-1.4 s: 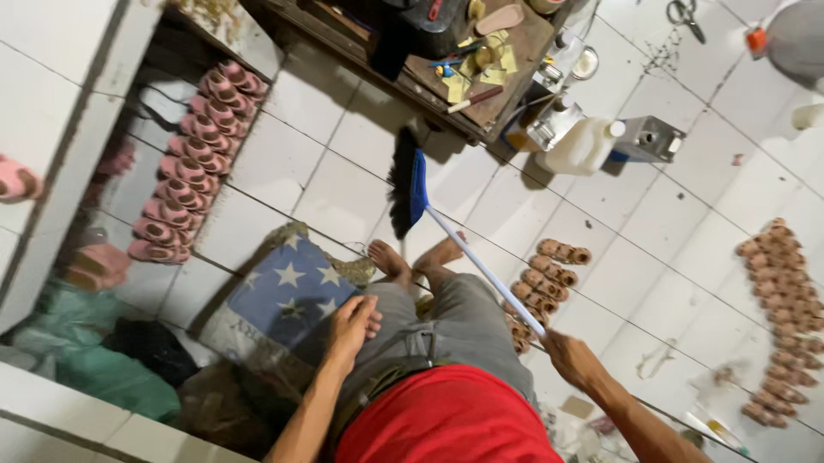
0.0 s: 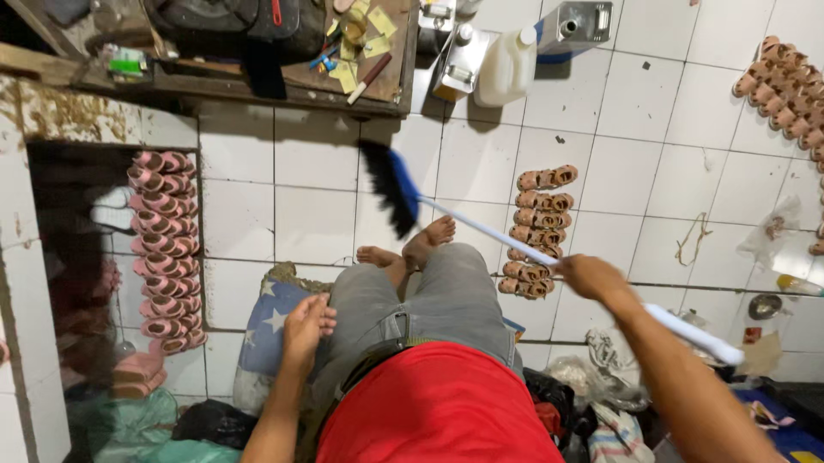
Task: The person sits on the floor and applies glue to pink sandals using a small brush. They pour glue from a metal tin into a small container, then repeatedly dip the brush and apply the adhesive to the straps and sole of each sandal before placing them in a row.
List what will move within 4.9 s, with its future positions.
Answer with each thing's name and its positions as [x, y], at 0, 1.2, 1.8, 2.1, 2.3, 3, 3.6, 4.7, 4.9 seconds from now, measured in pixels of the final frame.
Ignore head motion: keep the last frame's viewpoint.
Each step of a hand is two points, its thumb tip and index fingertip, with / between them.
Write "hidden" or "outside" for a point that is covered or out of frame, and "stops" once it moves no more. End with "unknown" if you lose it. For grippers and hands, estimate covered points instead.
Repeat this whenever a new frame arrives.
blue broom with black bristles: [496, 234] [632, 223] [670, 176] [754, 206] [759, 161] [820, 288] outside outside outside
left hand: [327, 288]/[334, 288] [426, 197]/[425, 204] [490, 109]/[477, 123] [541, 79]/[523, 91] [609, 79]/[586, 93] [749, 33]/[703, 44] outside outside outside
right hand: [554, 266]/[551, 264] [660, 272]/[652, 282] [681, 243]/[675, 247] [743, 266]/[732, 272] [754, 240]/[741, 251] [813, 330]/[804, 345] outside/[807, 365] outside outside

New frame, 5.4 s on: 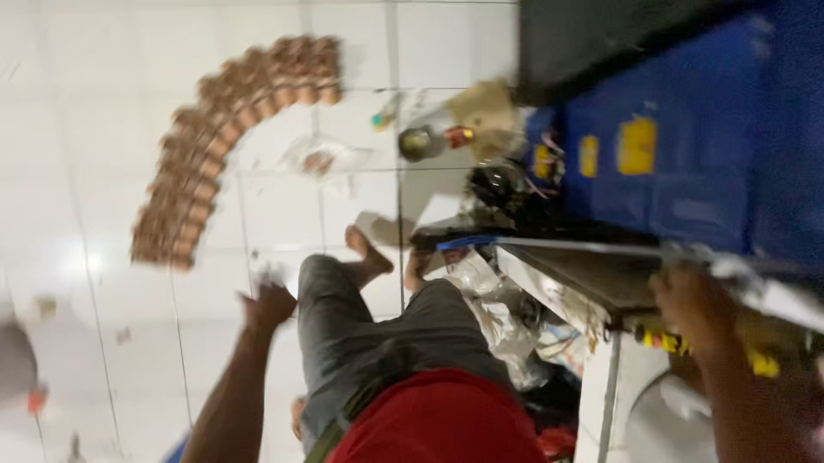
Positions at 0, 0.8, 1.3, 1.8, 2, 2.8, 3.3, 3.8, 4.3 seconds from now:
blue broom with black bristles: [579, 247] [435, 256] stops
left hand: [298, 300]/[290, 292] outside/[228, 462] outside outside outside outside outside outside outside
right hand: [649, 274]/[663, 251] [267, 447]/[242, 410] outside outside outside outside outside outside outside

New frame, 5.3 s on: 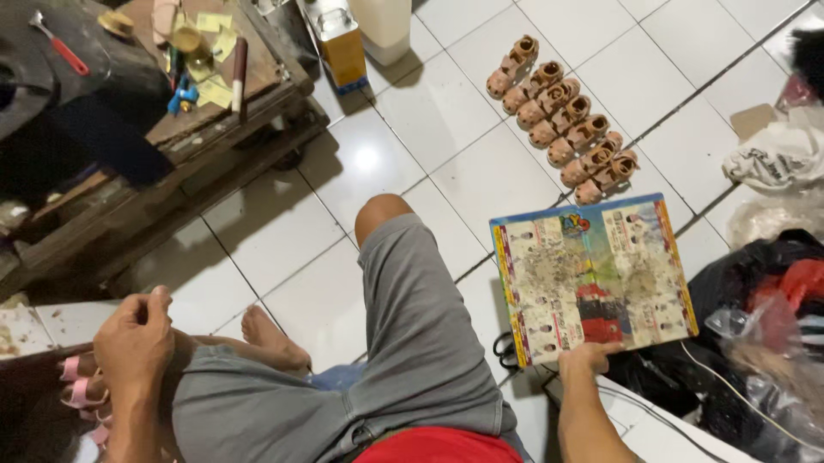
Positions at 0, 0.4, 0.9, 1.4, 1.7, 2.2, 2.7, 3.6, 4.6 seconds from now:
small stool with printed poster top: [592, 277] [520, 233] [285, 226] [313, 230] [329, 224] [327, 225] [289, 233] [276, 232] [261, 222]
left hand: [159, 291]/[159, 306] [133, 305]/[137, 315] [78, 352]/[90, 360] [322, 321]/[316, 276] [339, 328]/[331, 303] [331, 303]/[320, 279] [334, 317]/[325, 300] [277, 300]/[277, 290] [234, 177]/[247, 184]
right hand: [635, 335]/[587, 337] [579, 266]/[550, 284] [145, 345]/[169, 365] [385, 98]/[395, 100] [598, 213]/[587, 208] [380, 213]/[411, 192] [333, 211]/[330, 197] [290, 170]/[300, 170] outside

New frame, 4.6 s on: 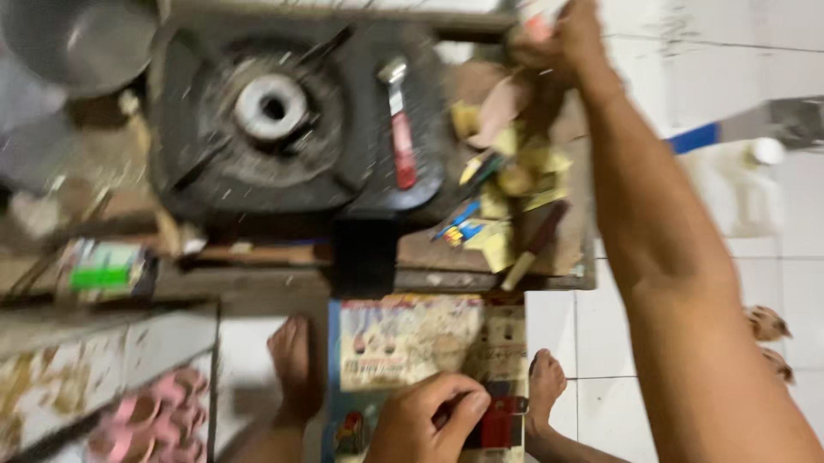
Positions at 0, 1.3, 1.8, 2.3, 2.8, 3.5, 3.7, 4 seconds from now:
small round glue container: [534, 41] outside stops
white and orange round lid: [538, 23] outside stops
left hand: [476, 394]/[475, 396] outside/[424, 453] outside outside outside outside outside outside
right hand: [495, 29]/outside outside outside outside outside outside outside outside

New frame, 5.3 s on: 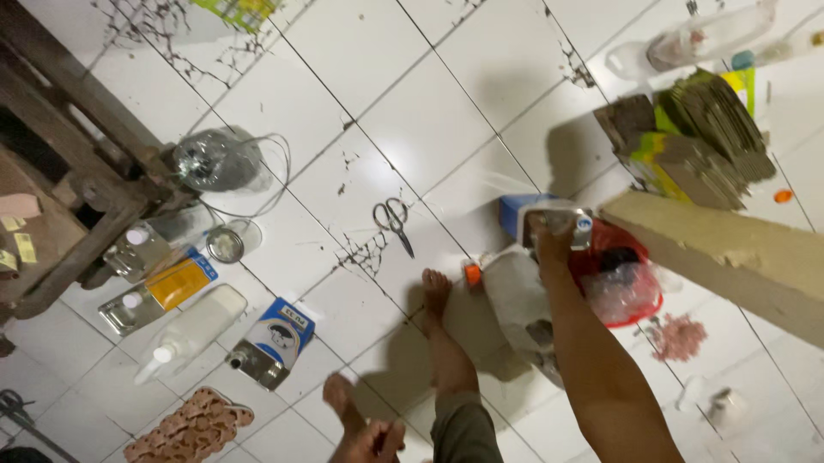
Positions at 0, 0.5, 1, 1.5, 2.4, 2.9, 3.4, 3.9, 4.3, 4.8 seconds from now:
blue metal tin with blue-white cap: [546, 224] [522, 230] [302, 372] outside outside outside outside outside outside outside
left hand: [403, 412]/[404, 426] [380, 403]/[377, 416] outside outside outside outside outside outside outside outside
right hand: [529, 198]/[584, 195] [483, 227]/[496, 227] [286, 400]/[302, 394] outside outside outside outside outside outside outside

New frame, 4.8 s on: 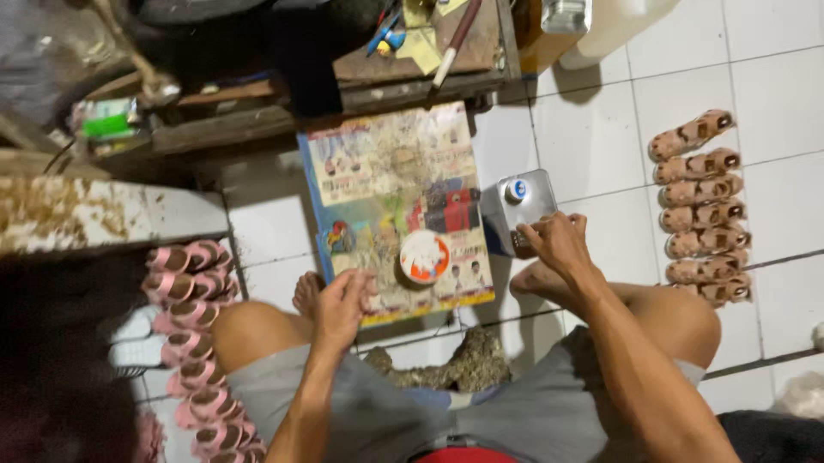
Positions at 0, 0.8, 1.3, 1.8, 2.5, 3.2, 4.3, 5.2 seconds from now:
small round glue container: [424, 262] [424, 262] [424, 262] [431, 261] [424, 259] [419, 275] [412, 264] [511, 356]
white and orange round lid: [424, 256] [424, 256] [424, 256] [433, 253] [424, 248] [420, 261] [465, 171] [465, 171]
blue metal tin with blue-white cap: [519, 215] [516, 239] [552, 240] [533, 272] [510, 261] [509, 265] [513, 257] [823, 433]
left hand: [370, 257]/[385, 261] [420, 318]/[416, 311] [438, 305]/[431, 294] [454, 269]/[449, 218] [444, 271]/[431, 216] [431, 278]/[418, 225] [429, 284]/[429, 268] [726, 448]/[792, 324]
right hand: [505, 219]/[508, 226] [483, 270]/[551, 226] [538, 253]/[599, 221] [523, 270]/[579, 234] [489, 273]/[530, 233] [416, 275]/[412, 232] [486, 288]/[550, 241] [758, 461]/outside

